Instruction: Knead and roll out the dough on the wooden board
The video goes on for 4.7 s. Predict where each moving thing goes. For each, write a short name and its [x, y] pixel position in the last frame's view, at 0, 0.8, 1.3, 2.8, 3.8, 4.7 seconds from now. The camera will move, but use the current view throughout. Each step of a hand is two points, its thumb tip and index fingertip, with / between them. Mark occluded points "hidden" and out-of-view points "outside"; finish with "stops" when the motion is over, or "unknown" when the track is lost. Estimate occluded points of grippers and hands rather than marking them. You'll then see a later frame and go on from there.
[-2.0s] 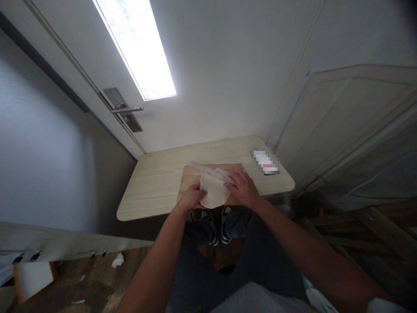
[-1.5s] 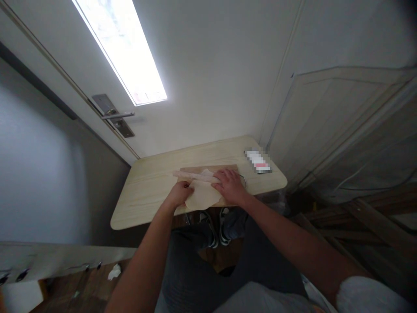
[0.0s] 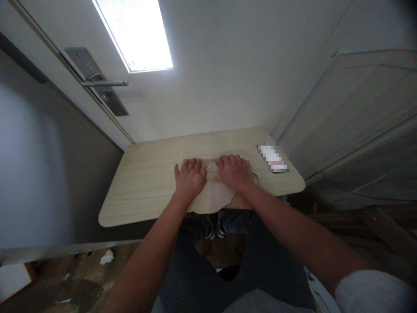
wooden rolling pin: [212, 174] [213, 168] [212, 164] [211, 158] stops
left hand: [205, 169]/[203, 162] [205, 161]/[202, 161] [204, 158]/[201, 159] [203, 153]/[201, 157] [205, 148]/[199, 151] [204, 153]/[203, 150]
right hand: [218, 161]/[222, 163] [214, 153]/[223, 160] [214, 151]/[222, 158] [211, 148]/[220, 156] [211, 148]/[218, 152] [215, 149]/[220, 151]

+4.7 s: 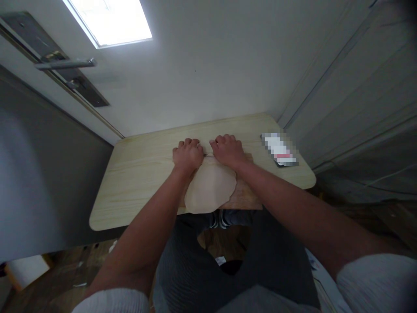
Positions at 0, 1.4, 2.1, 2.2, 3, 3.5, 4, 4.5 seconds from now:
wooden rolling pin: [208, 150] [205, 175] [203, 182] [203, 182] [205, 168] [206, 160] [207, 149] [207, 151]
left hand: [199, 146]/[199, 143] [198, 174]/[194, 162] [197, 187]/[193, 172] [197, 185]/[193, 170] [199, 164]/[197, 154] [201, 155]/[199, 148] [202, 146]/[202, 141] [202, 149]/[201, 146]
right hand: [212, 142]/[218, 143] [210, 169]/[217, 154] [209, 183]/[218, 163] [209, 180]/[217, 161] [209, 160]/[213, 147] [209, 152]/[213, 141] [210, 140]/[214, 132] [208, 143]/[214, 136]

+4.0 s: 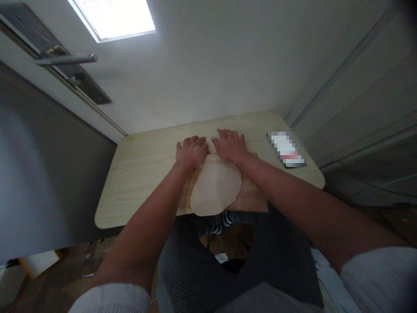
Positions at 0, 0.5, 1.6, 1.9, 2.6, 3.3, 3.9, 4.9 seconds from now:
wooden rolling pin: [211, 149] [211, 151] [210, 158] [210, 163] [209, 174] [210, 186] [213, 194] [210, 184]
left hand: [206, 145]/[206, 139] [206, 149]/[205, 145] [205, 155]/[204, 152] [206, 158]/[204, 153] [204, 173]/[201, 160] [201, 195]/[200, 177] [195, 213]/[197, 194] [198, 188]/[199, 176]
right hand: [214, 139]/[219, 131] [213, 142]/[219, 134] [211, 152]/[218, 140] [211, 155]/[217, 143] [211, 169]/[221, 152] [211, 195]/[221, 170] [213, 222]/[219, 193] [210, 198]/[220, 171]

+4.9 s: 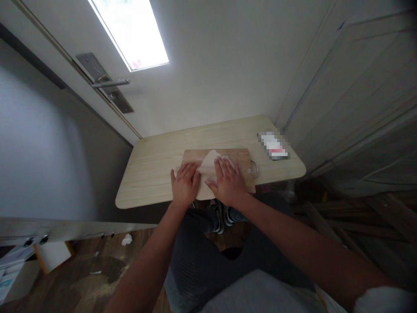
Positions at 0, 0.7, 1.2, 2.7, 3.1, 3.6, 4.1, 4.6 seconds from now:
wooden rolling pin: [208, 170] [212, 162] [206, 158] [225, 137] [223, 141] [221, 140] stops
flat sheet of dough: [208, 177] [208, 177] [208, 177] [209, 171] stops
left hand: [198, 173]/[199, 165] [193, 169]/[191, 159] [195, 177]/[194, 170] [204, 163]/[198, 154] [204, 162]/[194, 163] [201, 158]/[201, 158] [211, 157]/[212, 157] [198, 163]/[194, 167]
right hand: [207, 180]/[216, 160] [203, 164]/[214, 148] [207, 164]/[209, 152] [230, 149]/[233, 147] stops

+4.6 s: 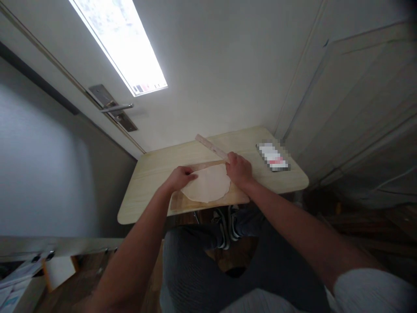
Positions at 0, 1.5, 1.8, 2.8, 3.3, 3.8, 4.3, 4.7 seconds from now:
wooden rolling pin: [218, 152] [200, 186] [200, 181] [216, 177] [222, 181] [222, 179] [222, 180] [223, 186]
flat sheet of dough: [207, 183] [215, 189] stops
left hand: [197, 177]/[194, 181] [185, 198]/[186, 190] [201, 189]/[198, 182] [201, 168]/[203, 169] [209, 166]/[208, 161] [211, 163]/[208, 162] [212, 161]/[209, 165] [209, 160]/[210, 163]
right hand: [229, 163]/[229, 160] [203, 165]/[207, 167] [202, 166]/[208, 168] [231, 181]/[231, 177] [238, 185]/[237, 180] [236, 179]/[241, 180] [234, 180]/[243, 184] [236, 194]/[242, 194]

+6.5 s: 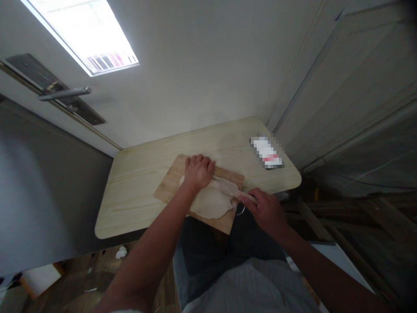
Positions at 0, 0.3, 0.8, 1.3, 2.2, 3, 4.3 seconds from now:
wooden rolling pin: [226, 188] [226, 186] [231, 196] [233, 194] [234, 189] [229, 185] [218, 197]
left hand: [213, 162]/[210, 166] [214, 159]/[209, 164] [221, 166]/[218, 169] [224, 160]/[218, 167] [225, 153]/[218, 162] [198, 163]/[197, 161] unknown
right hand: [241, 198]/[248, 200] [242, 195]/[247, 199] [242, 209]/[247, 210] [243, 206]/[249, 208] [247, 198]/[249, 204] [249, 204]/[251, 207] [238, 207]/[246, 212]

